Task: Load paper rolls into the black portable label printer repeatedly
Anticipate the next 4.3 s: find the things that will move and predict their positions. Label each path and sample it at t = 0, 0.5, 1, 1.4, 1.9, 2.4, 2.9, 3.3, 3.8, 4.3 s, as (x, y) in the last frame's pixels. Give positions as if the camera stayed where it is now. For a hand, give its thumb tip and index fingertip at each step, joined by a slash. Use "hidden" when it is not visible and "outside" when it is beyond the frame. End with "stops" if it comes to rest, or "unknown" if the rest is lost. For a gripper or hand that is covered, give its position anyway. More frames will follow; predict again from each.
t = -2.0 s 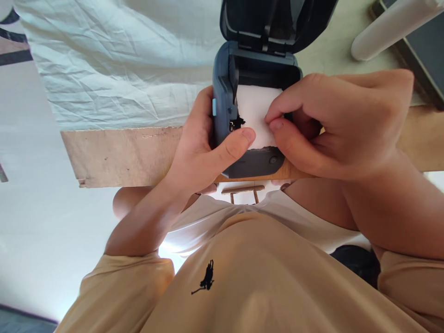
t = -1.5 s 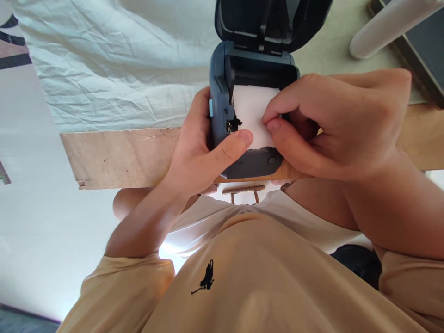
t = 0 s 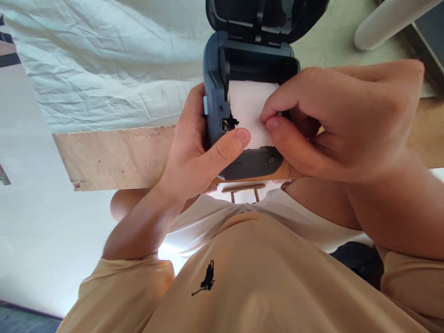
right hand: (278, 111)/(279, 124) (275, 112)/(273, 126) (273, 108)/(267, 124) (278, 109)/(272, 125) (277, 109)/(267, 125) (271, 112)/(266, 127) (270, 113)/(263, 126) (273, 112)/(265, 127) (276, 111)/(270, 128) (277, 112)/(270, 128)

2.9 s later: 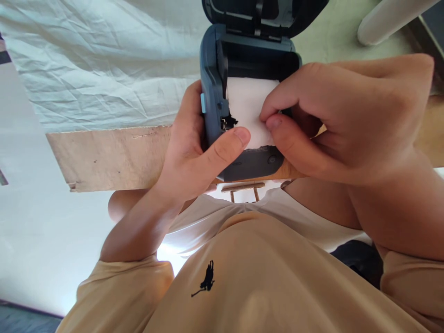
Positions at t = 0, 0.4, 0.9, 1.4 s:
left hand: (246, 131)/(232, 92) (286, 134)/(233, 96) unknown

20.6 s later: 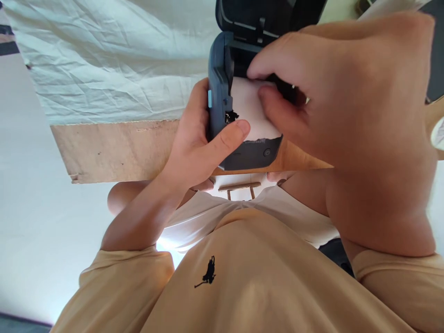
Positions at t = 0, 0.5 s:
white paper roll: (254, 102) (303, 65)
left hand: (269, 125)/(236, 93) (233, 110)/(235, 89)
right hand: (264, 97)/(264, 101) (279, 95)/(270, 89)

